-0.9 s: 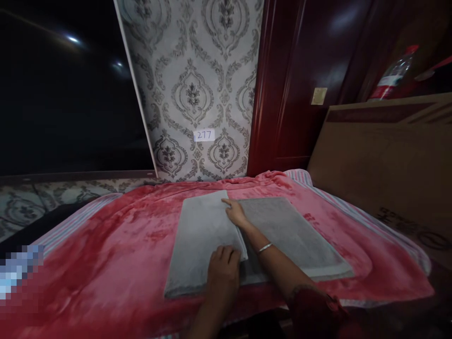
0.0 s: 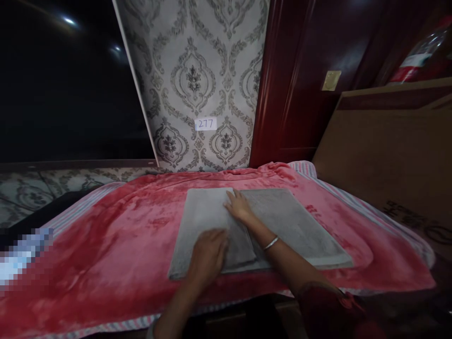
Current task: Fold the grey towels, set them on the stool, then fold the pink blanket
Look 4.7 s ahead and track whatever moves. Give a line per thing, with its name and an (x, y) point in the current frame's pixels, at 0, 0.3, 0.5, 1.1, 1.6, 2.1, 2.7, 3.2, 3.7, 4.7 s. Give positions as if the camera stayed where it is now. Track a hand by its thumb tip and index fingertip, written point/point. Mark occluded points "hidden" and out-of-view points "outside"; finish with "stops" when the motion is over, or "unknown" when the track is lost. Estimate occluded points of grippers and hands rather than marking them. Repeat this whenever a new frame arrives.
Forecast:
grey towel: (244, 229) (244, 229) (244, 229) (244, 229) (244, 229) (247, 228) (193, 219) (190, 234) (193, 233) (190, 231)
left hand: (225, 246)/(232, 236) (218, 250)/(215, 231) (219, 250)/(216, 231) (208, 262)/(212, 243) (197, 267)/(202, 247) (186, 250)/(181, 236) (126, 234)/(132, 223) (171, 243)/(172, 227) (195, 251)/(196, 235) (200, 261)/(207, 243)
right hand: (224, 205)/(225, 194) (209, 221)/(209, 206) (210, 220)/(210, 205) (205, 209)/(204, 199) (204, 204)/(202, 196) (222, 199)/(223, 194) (201, 170)/(203, 165) (231, 203)/(229, 194) (258, 217)/(256, 209) (243, 207)/(238, 204)

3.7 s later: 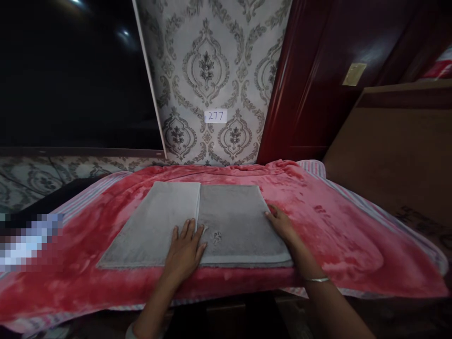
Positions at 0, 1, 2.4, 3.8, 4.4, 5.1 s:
grey towel: (200, 224) (197, 222) (174, 224) stops
left hand: (202, 242)/(202, 226) (208, 252)/(214, 236) (140, 214)/(145, 200) (152, 199)/(156, 188) (137, 223)/(135, 214) (142, 215)/(140, 203)
right hand: (264, 212)/(263, 205) (253, 202)/(246, 199) (235, 208)/(233, 206) stops

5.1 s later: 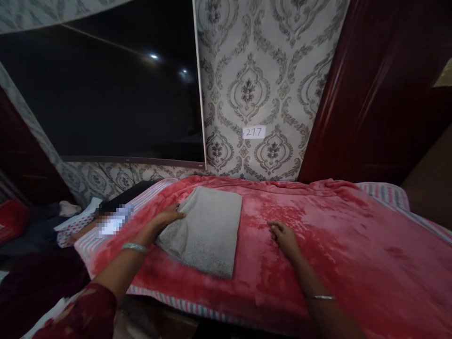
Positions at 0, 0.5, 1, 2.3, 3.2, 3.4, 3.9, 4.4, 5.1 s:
grey towel: (208, 228) (202, 230) (245, 195) (248, 255) (243, 235) stops
left hand: (186, 215)/(185, 205) (212, 199)/(231, 184) (219, 172)/(225, 166) (221, 220)/(216, 210) (212, 223)/(203, 209) (211, 226)/(205, 211) (229, 205)/(227, 196) (244, 220)/(240, 208) (218, 213)/(219, 205)
right hand: (272, 227)/(268, 225) (254, 192)/(248, 165) (297, 171)/(290, 163) (297, 248)/(298, 230) (293, 253)/(292, 232) (295, 257)/(294, 238) (270, 204)/(270, 192) (260, 215)/(263, 207) (248, 212)/(250, 203)

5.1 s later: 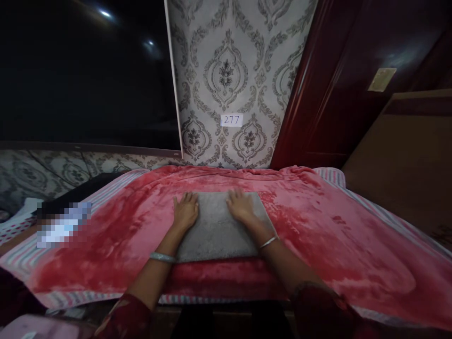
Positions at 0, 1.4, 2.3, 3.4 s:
left hand: (197, 204)/(198, 196) (205, 231)/(205, 217) (203, 231)/(205, 218) (200, 230)/(202, 224)
right hand: (227, 200)/(228, 192) (240, 234)/(242, 219) (222, 205)/(224, 196) (266, 227)/(261, 218)

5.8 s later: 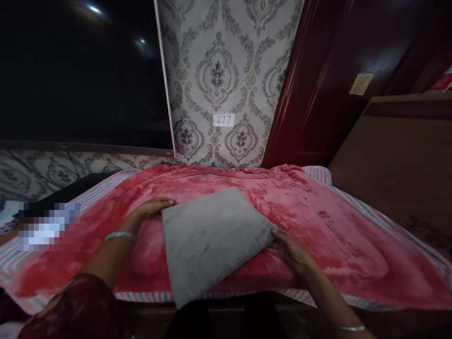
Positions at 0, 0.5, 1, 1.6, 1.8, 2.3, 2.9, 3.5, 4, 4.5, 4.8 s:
grey towel: (210, 237) (213, 236) (214, 224) stops
right hand: (269, 230)/(266, 228) (249, 213)/(246, 204) (256, 224)/(254, 210) (229, 208)/(235, 198) (231, 206)/(235, 197) (246, 196)/(247, 187) (249, 197)/(252, 188) (262, 199)/(260, 190) (254, 211)/(251, 202) (245, 199)/(244, 190) (228, 199)/(230, 189)

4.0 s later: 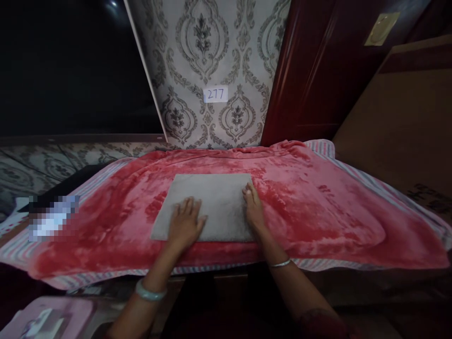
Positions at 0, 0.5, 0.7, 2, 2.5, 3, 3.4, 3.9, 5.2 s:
grey towel: (210, 206) (210, 206) (210, 206) (208, 207) (209, 207) (201, 196) (202, 201) (209, 212) (228, 235)
left hand: (205, 217)/(201, 203) (190, 202)/(191, 190) (216, 188)/(216, 178) (177, 196)/(172, 196) (172, 197)/(172, 198) (165, 189)/(162, 182) (171, 210)/(162, 202) (190, 230)/(187, 226) (196, 219)/(201, 220)
right hand: (250, 191)/(247, 182) (240, 180)/(239, 171) (224, 180)/(225, 171) (243, 194)/(245, 181) (249, 200)/(244, 197) (242, 170)/(241, 170) (238, 161)/(234, 159) (257, 188)/(257, 199) (273, 237)/(264, 239)

